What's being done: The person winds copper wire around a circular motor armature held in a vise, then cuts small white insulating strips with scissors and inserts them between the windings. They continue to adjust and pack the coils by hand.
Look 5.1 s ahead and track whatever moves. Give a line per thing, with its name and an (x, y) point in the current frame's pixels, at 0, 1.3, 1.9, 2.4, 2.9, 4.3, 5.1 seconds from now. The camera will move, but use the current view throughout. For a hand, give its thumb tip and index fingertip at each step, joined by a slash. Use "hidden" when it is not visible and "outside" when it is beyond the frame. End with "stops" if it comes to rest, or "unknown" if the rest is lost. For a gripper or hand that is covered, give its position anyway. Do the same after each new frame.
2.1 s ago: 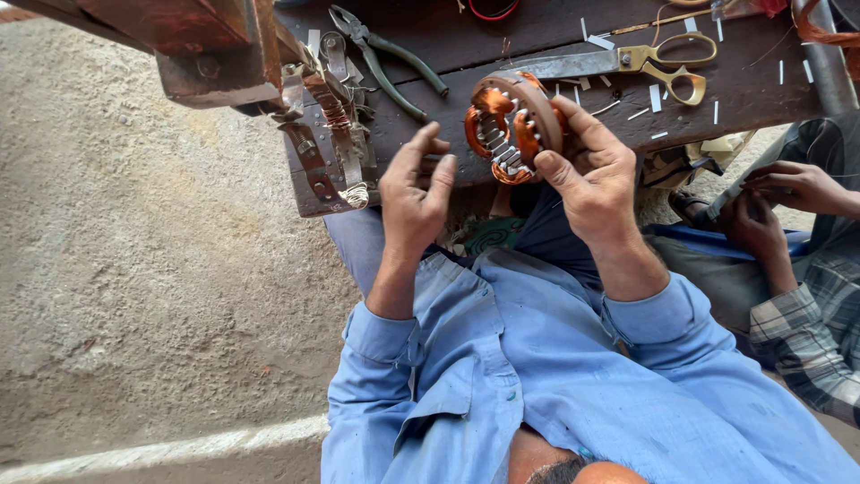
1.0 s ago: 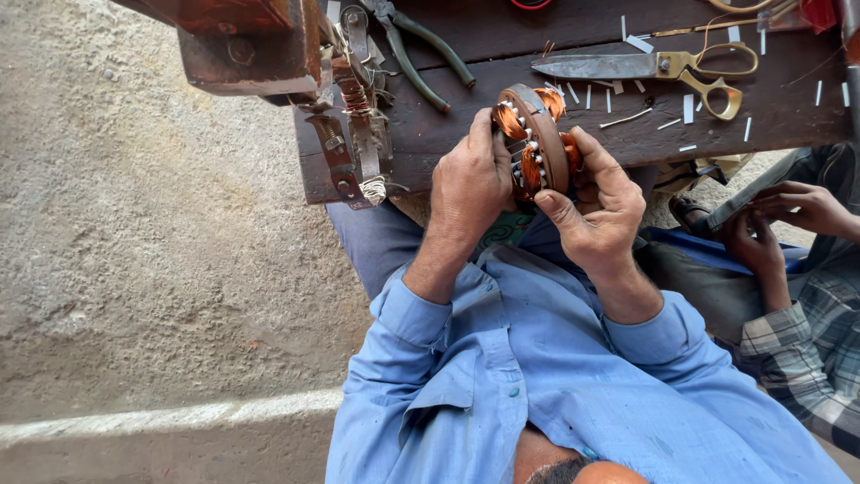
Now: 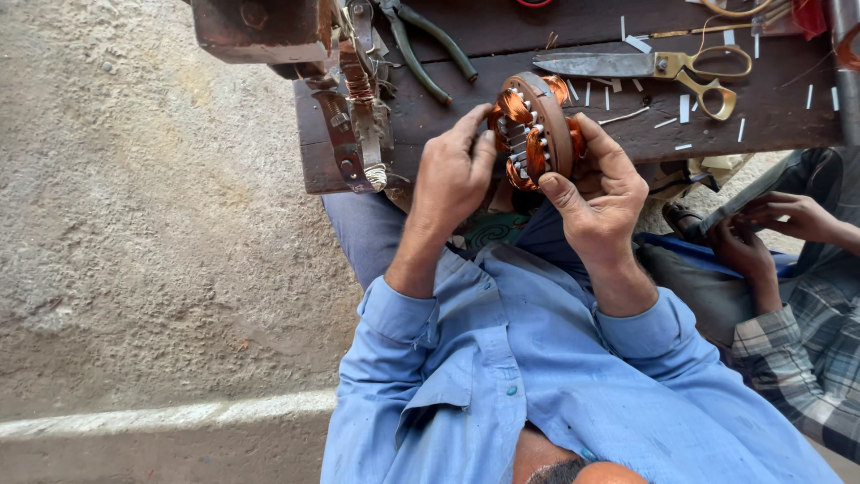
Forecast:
round motor stator with copper windings: (535, 130) (510, 119) (509, 118) (506, 116) (510, 120) (532, 130) (538, 127)
left hand: (490, 127)/(487, 94) (468, 159)/(484, 137) (473, 157)/(491, 144) (467, 153)/(483, 142) (476, 161)/(467, 146) (500, 128)/(505, 95) (510, 136)/(511, 101)
right hand: (544, 179)/(579, 119) (536, 154)/(535, 83) (533, 149)/(526, 82) (532, 153)/(527, 80) (526, 153)/(521, 83) (563, 159)/(578, 112) (465, 247)/(495, 235)

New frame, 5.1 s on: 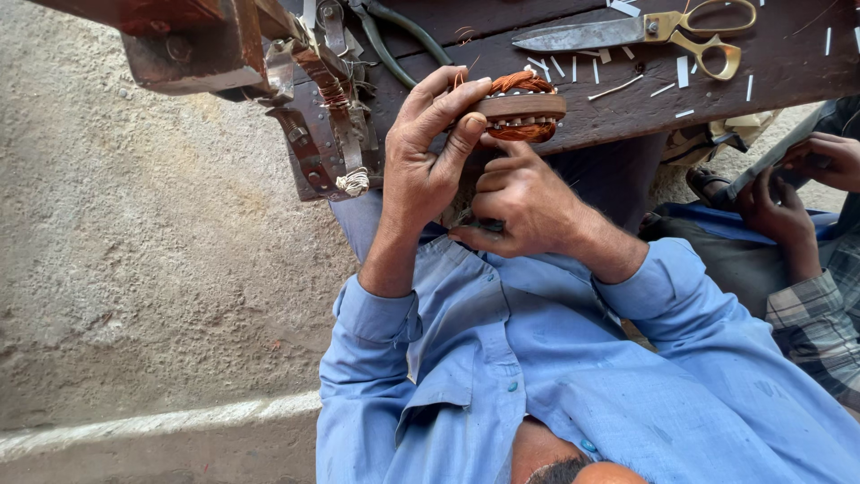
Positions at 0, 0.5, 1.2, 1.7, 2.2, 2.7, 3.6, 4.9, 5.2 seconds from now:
round motor stator with copper windings: (515, 108) (515, 109) (516, 111) (521, 106) (497, 87) (514, 80) (560, 90) (519, 107) (521, 107)
left hand: (483, 121)/(482, 84) (483, 126)/(482, 86) (485, 125)/(481, 86) (493, 118)/(489, 79) (457, 90)/(450, 50) (491, 56)/(491, 20) (520, 109)/(493, 92) (500, 104)/(469, 79) (483, 91)/(474, 80)
right hand: (455, 238)/(485, 222) (451, 242)/(475, 220) (467, 236)/(502, 222) (487, 229)/(519, 228) (572, 128)/(588, 105) (546, 101)/(575, 62) (561, 114)/(618, 47) (504, 86)/(493, 52) (490, 79)/(486, 58)

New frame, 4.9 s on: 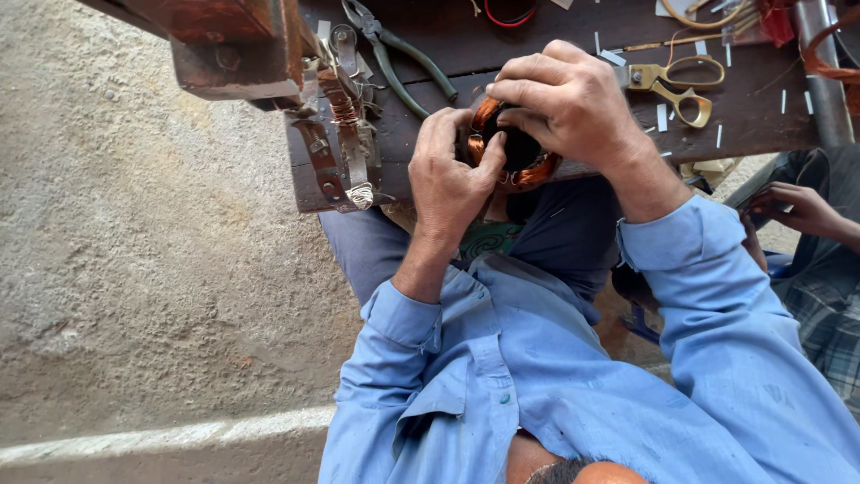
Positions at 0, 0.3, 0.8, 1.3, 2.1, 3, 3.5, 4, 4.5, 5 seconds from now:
left hand: (499, 137)/(471, 112) (484, 124)/(476, 113) (481, 118)/(473, 107) (493, 123)/(471, 106) (484, 127)/(473, 113) (491, 111)/(481, 103) (487, 116)/(470, 87) (525, 110)/(536, 81) (528, 106)/(544, 50) (531, 103)/(543, 88)
right hand: (503, 121)/(496, 90) (491, 113)/(488, 95) (495, 116)/(491, 97) (499, 110)/(490, 84) (498, 118)/(481, 103) (505, 105)/(504, 88) (583, 76)/(586, 52) (532, 118)/(557, 103) (543, 112)/(553, 103) (546, 109)/(555, 104)

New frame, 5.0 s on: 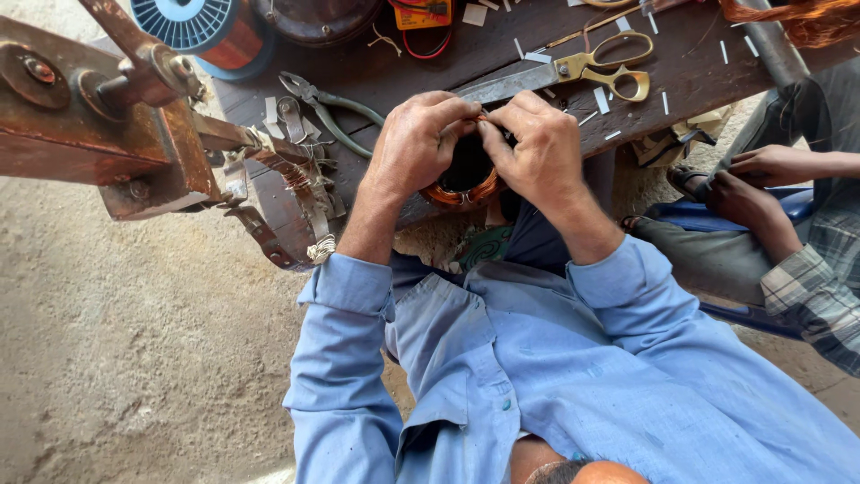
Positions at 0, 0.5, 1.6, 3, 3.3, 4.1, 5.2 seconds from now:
left hand: (468, 124)/(476, 108) (467, 127)/(474, 109) (461, 134)/(464, 115) (442, 137)/(448, 109) (442, 136)/(445, 115) (442, 135)/(446, 113) (466, 138)/(468, 102)
right hand: (482, 127)/(491, 120) (478, 129)/(487, 119) (479, 130)/(489, 114) (475, 135)/(478, 111) (516, 98)/(509, 82) (484, 125)/(504, 122) (490, 144)/(503, 134)

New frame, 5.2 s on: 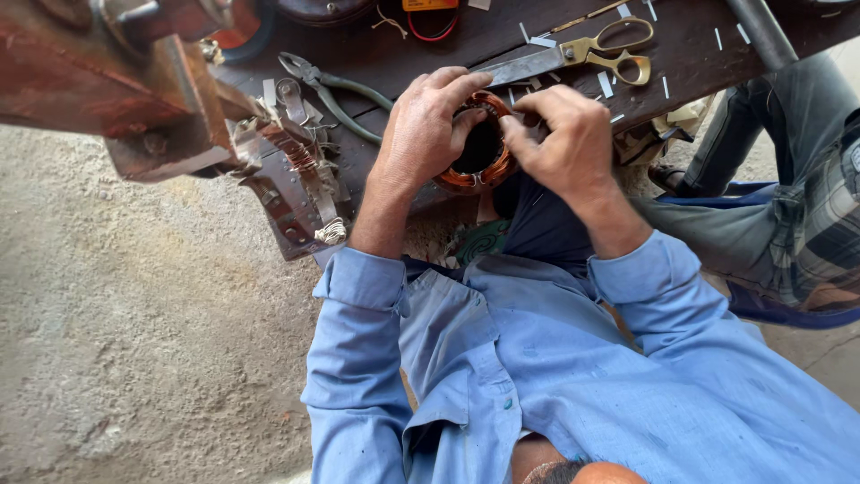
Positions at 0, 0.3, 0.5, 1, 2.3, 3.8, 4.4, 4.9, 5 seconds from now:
left hand: (482, 113)/(486, 75) (487, 103)/(490, 86) (486, 102)/(492, 89) (498, 168)/(479, 133) (514, 185)/(499, 177) (507, 197)/(470, 155) (412, 190)/(388, 132) (406, 191)/(377, 139) (406, 194)/(383, 140)
right hand: (509, 117)/(521, 108) (499, 118)/(519, 121) (501, 116)/(519, 120) (527, 166)/(523, 135) (522, 162)/(509, 150) (513, 165)/(519, 142) (482, 197)/(468, 156) (508, 166)/(492, 162) (508, 159)/(489, 160)

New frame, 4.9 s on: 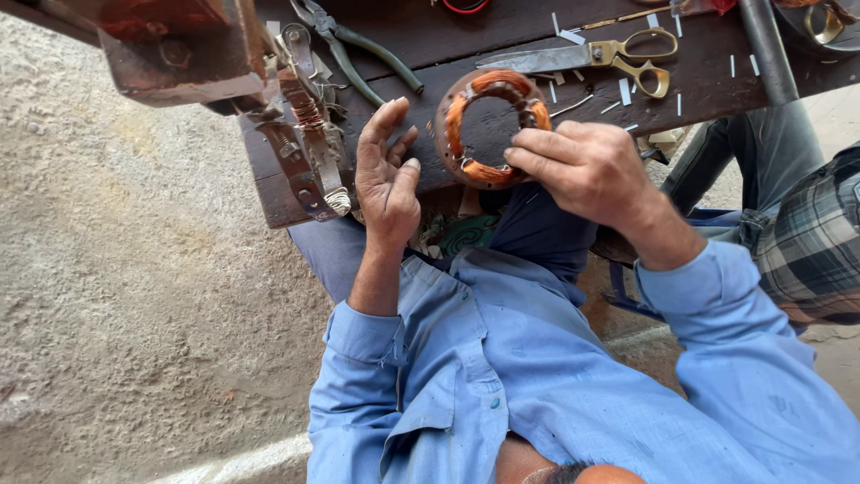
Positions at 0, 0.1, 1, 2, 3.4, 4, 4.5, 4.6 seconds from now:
large brass-handled scissors: (597, 54) (597, 54) (603, 36) (632, 57) stops
left hand: (410, 170)/(390, 107) (410, 173)/(396, 109) (450, 177)/(445, 138) (474, 170)/(435, 96) (495, 207)/(486, 157) (494, 184)/(499, 170) stops
right hand: (527, 159)/(512, 152) (527, 151)/(508, 149) (563, 76)/(577, 55) (469, 182)/(485, 160) (508, 185)/(512, 146) (509, 180)/(506, 166) (527, 170)/(513, 164) (529, 168)/(514, 163)

